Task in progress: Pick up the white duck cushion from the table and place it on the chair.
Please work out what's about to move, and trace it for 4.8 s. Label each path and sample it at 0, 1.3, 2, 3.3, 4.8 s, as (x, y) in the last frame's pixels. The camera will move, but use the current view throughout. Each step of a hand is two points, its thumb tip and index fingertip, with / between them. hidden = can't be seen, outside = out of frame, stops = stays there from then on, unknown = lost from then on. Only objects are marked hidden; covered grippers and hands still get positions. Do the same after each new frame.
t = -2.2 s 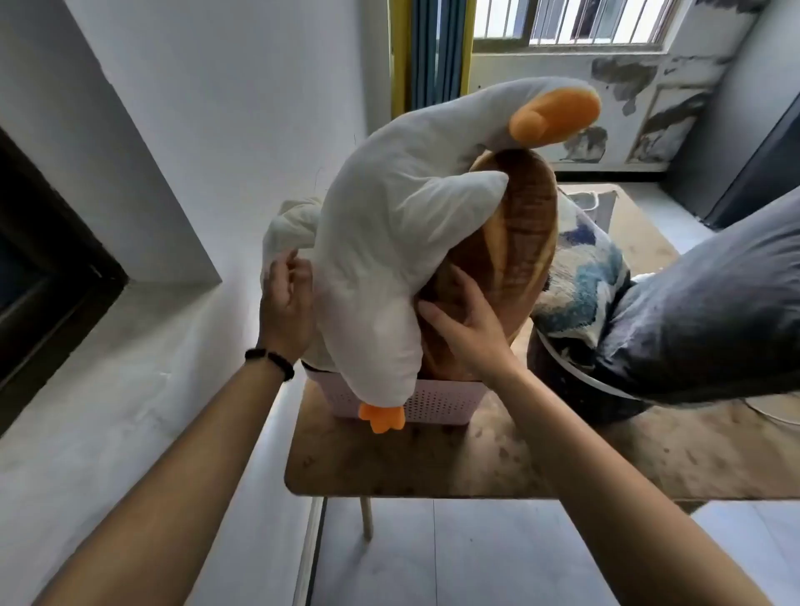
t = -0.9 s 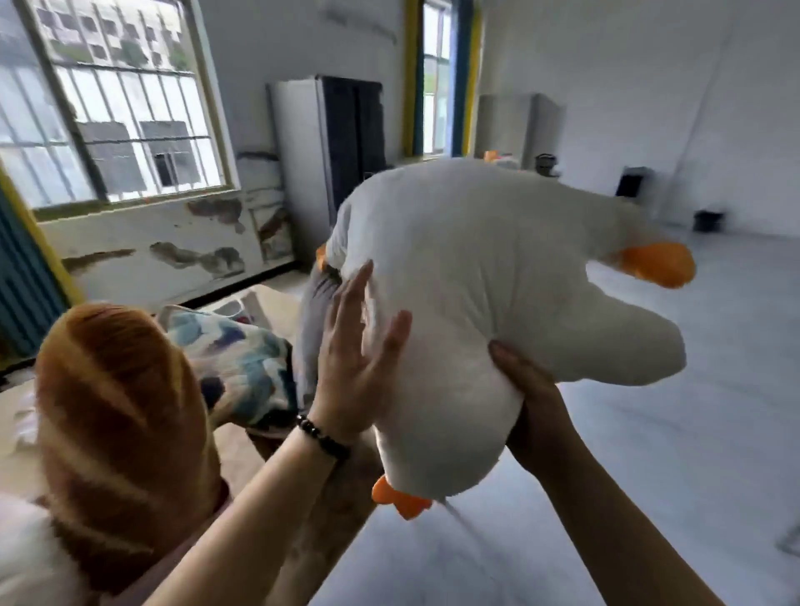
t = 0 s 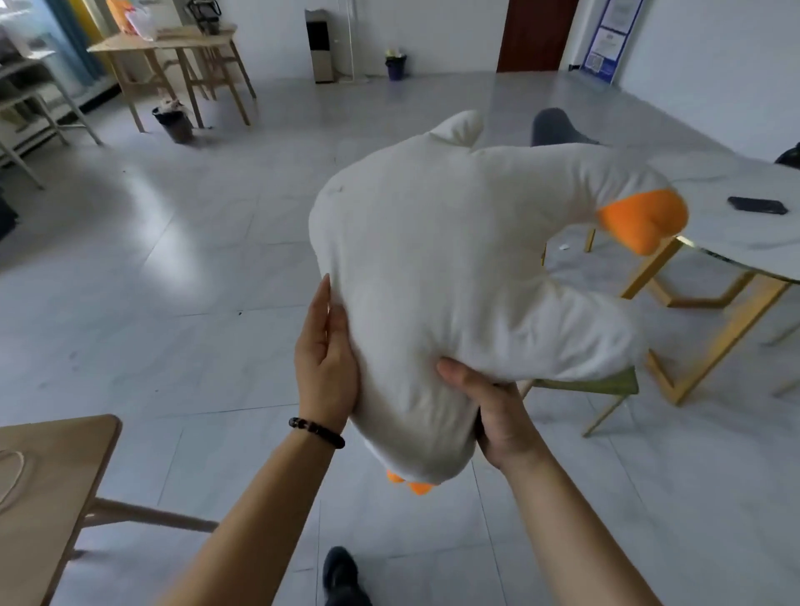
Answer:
white plush duck cushion: (431, 281) (528, 59) (597, 73) (565, 148) (561, 157)
left hand: (336, 307)/(331, 278) (504, 66)/(494, 62) (584, 65)/(586, 71) (552, 151)/(545, 148) (567, 160)/(569, 156)
right hand: (440, 373)/(436, 342) (516, 91)/(522, 91) (577, 91)/(597, 92) (558, 164)/(567, 177) (554, 194)/(560, 195)

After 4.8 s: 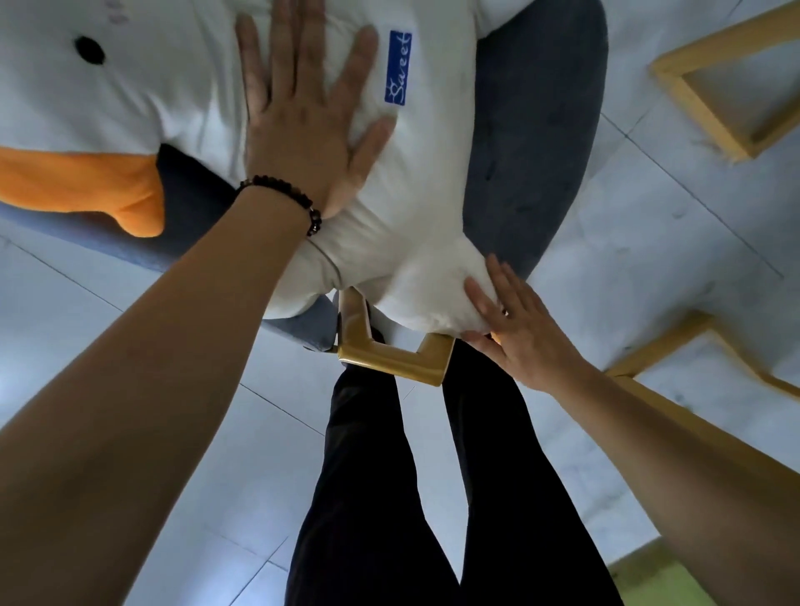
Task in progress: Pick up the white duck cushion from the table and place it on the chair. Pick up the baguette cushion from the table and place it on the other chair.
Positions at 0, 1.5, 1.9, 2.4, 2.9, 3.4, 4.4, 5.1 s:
white plush duck cushion: (356, 125) (359, 112) (332, 114) (360, 108) stops
left hand: (390, 113)/(367, 25) outside (328, 163)/(290, 87) (308, 202)/(248, 119) unknown
right hand: (462, 331)/(466, 276) outside (403, 119)/(455, 58) (488, 285)/(522, 206) unknown

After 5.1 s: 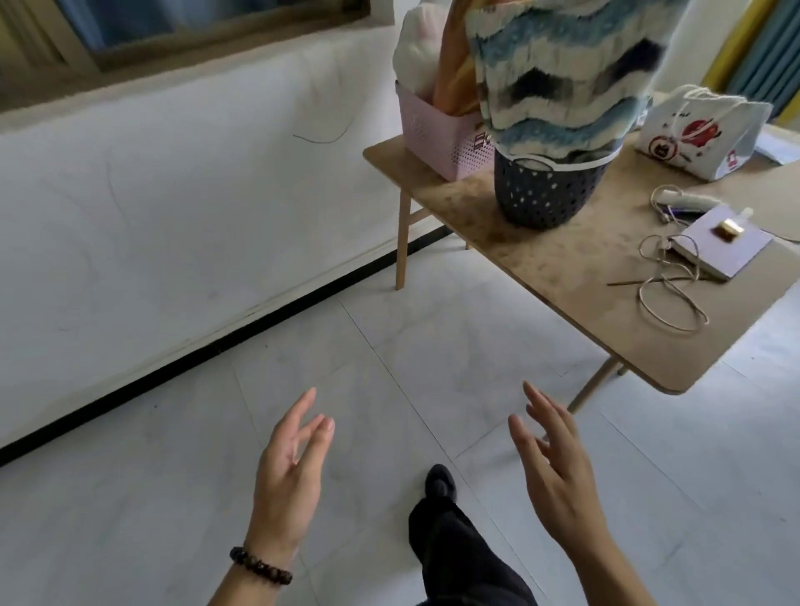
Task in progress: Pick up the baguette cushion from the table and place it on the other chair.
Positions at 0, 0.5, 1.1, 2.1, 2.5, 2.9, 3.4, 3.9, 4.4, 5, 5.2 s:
baguette-shaped cushion: (458, 56) (458, 56) (458, 56) outside outside outside outside outside hidden hidden outside
left hand: (333, 412)/(317, 387) (313, 188)/(301, 185) (372, 81)/(375, 76) (424, 91)/(430, 102) (421, 16)/(454, 53) (377, 53)/(411, 69) (206, 182)/(295, 233) outside unknown
right hand: (514, 422)/(522, 380) (409, 178)/(418, 166) (420, 81)/(452, 66) outside outside outside/(285, 22) outside outside unknown

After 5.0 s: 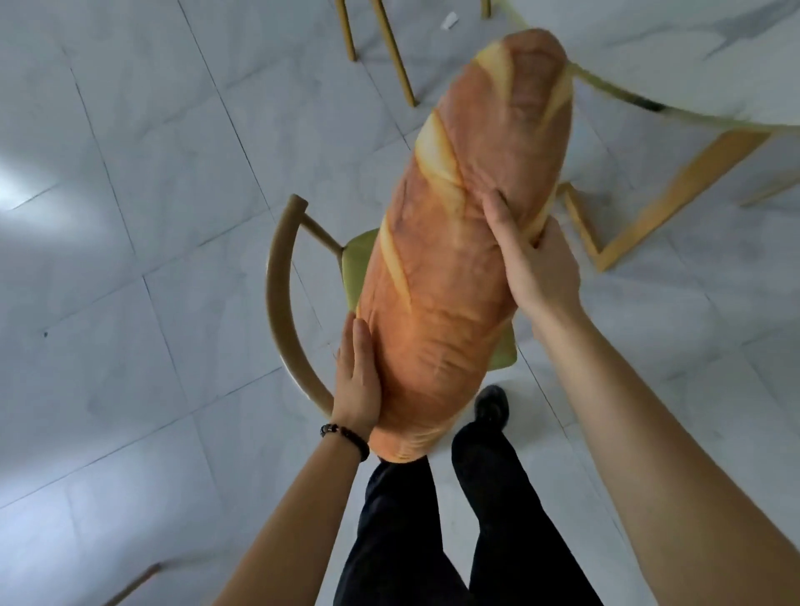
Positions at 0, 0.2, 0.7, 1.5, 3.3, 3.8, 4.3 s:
baguette-shaped cushion: (452, 250) (419, 286) (428, 281) (362, 287) (355, 278) (355, 279) (363, 278)
left hand: (365, 316)/(357, 310) (392, 321)/(382, 319) (386, 259)/(387, 268) (321, 289)/(326, 291) (377, 211)/(371, 198) unknown
right hand: (494, 193)/(513, 208) (444, 280)/(465, 269) (462, 290)/(464, 287) (386, 312)/(395, 290) (359, 302)/(393, 276) (366, 353)/(403, 319) (366, 315)/(404, 289)

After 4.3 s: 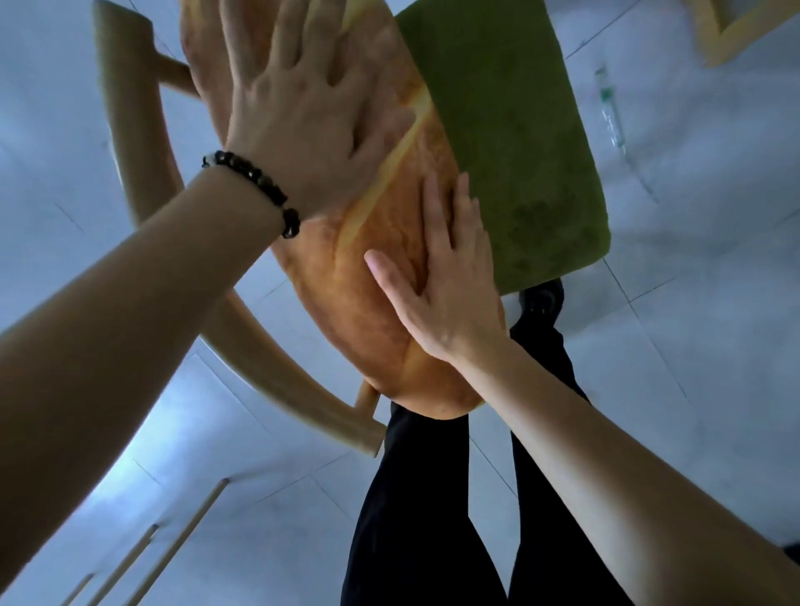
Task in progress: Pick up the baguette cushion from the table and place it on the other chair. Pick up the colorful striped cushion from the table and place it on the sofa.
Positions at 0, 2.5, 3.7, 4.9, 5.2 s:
baguette-shaped cushion: (350, 175) hidden (367, 226) stops

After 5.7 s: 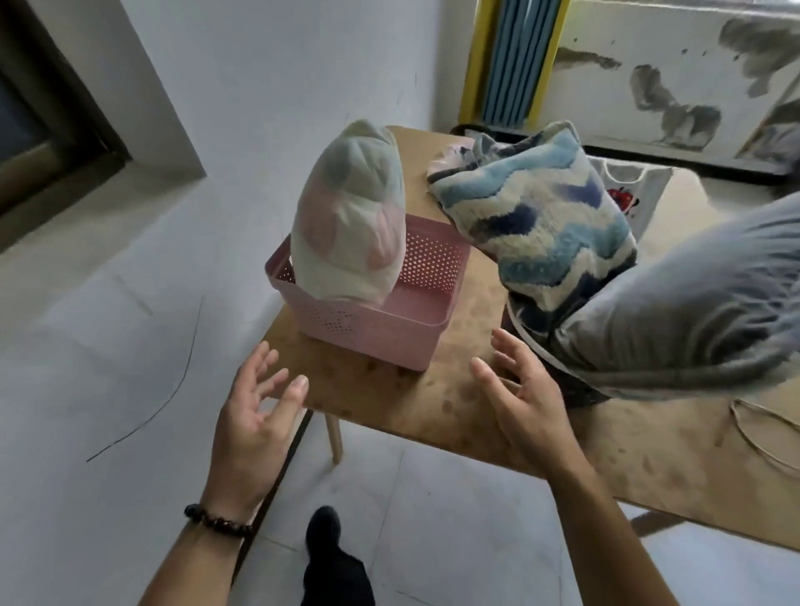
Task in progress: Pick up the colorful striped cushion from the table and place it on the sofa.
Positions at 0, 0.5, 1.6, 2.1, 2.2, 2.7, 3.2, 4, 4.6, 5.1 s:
pastel striped cushion: (350, 219) (343, 210) (584, 162) hidden hidden hidden hidden hidden hidden hidden
left hand: (299, 377)/(267, 338) (297, 207)/(306, 206) (444, 101)/(509, 76) unknown
right hand: (473, 359)/(491, 321) (368, 213)/(416, 221) (546, 269)/(558, 255) unknown

